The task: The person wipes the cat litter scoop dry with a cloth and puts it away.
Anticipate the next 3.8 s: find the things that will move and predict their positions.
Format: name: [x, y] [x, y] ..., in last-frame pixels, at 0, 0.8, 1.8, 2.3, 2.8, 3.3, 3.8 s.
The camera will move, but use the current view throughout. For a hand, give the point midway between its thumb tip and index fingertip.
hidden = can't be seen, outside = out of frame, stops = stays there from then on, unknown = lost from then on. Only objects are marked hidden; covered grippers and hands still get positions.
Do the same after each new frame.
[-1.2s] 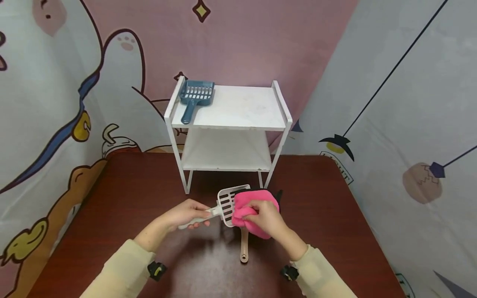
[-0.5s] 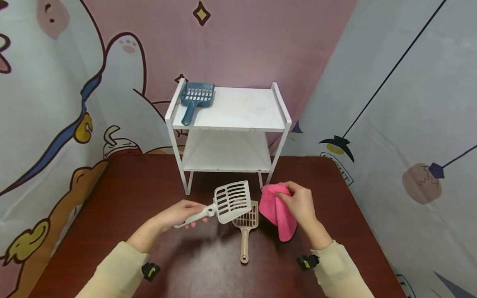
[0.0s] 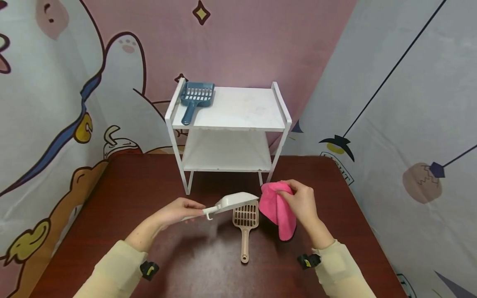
white litter scoop: [230, 203] [224, 207] [229, 211] [238, 220] [237, 217] [231, 214] [228, 212]
pink cloth: [277, 209] [254, 208] [266, 208] [250, 209] [268, 213] [270, 209] [245, 201]
left hand: [210, 212] [213, 214] [214, 216] [223, 220] [220, 220] [215, 218] [220, 214]
right hand: [284, 188] [251, 192] [265, 187] [245, 194] [263, 194] [266, 188] [241, 204]

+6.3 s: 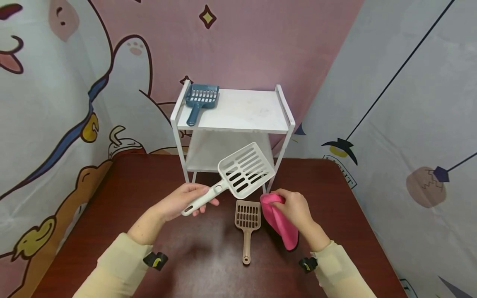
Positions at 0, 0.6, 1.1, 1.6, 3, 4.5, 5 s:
white litter scoop: [236, 176] [238, 168] [238, 158] [242, 143] [238, 118] [234, 113] [233, 107]
left hand: [218, 193] [221, 185] [221, 174] [226, 162] [229, 133] [231, 137] [237, 130]

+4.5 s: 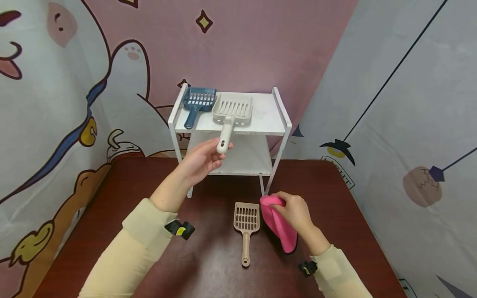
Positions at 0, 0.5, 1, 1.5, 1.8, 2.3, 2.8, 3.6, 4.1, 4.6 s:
white litter scoop: [231, 115] [231, 110] [231, 107] [231, 106] stops
left hand: [228, 139] [234, 132] [236, 136] [239, 136] [239, 139] [230, 166] [227, 191] [236, 221] [242, 234] [248, 239]

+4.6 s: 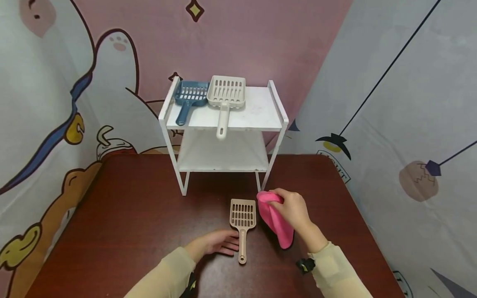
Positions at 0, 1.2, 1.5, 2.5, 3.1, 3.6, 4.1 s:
pink cloth: [274, 218] [274, 219] [274, 218] [254, 219] [250, 214] [258, 205] [267, 220]
beige litter scoop: [243, 224] [234, 218] [232, 212] [233, 216] [230, 210] stops
left hand: [244, 237] [230, 230] [224, 224] [226, 223] [228, 219] [227, 219] [222, 220]
right hand: [274, 198] [274, 199] [274, 198] [250, 198] [244, 210] [255, 213] [262, 199]

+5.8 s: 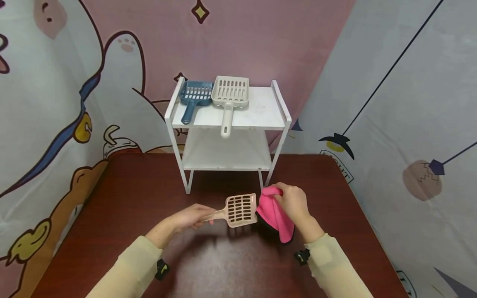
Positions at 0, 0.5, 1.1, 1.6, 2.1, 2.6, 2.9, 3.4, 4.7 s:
pink cloth: [275, 214] [278, 211] [273, 210] [259, 211] [255, 206] [271, 221] [277, 216] [256, 216] [284, 225]
beige litter scoop: [233, 212] [234, 206] [234, 208] [233, 204] [232, 205] [237, 206] [238, 211] [241, 224] [247, 204]
left hand: [221, 215] [218, 217] [220, 214] [224, 209] [226, 209] [227, 210] [224, 214] [231, 222] [229, 207]
right hand: [280, 191] [280, 188] [276, 187] [254, 198] [249, 204] [266, 200] [274, 192] [252, 195] [280, 198]

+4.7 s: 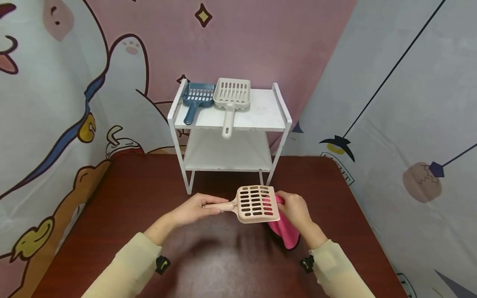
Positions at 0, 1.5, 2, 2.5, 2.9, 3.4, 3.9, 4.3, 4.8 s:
beige litter scoop: [247, 204] [270, 156] [271, 135] [270, 118] [266, 109] [259, 103] [264, 102] stops
left hand: [229, 207] [254, 174] [265, 158] [269, 138] [267, 132] [270, 121] [279, 113] [283, 114] [276, 121]

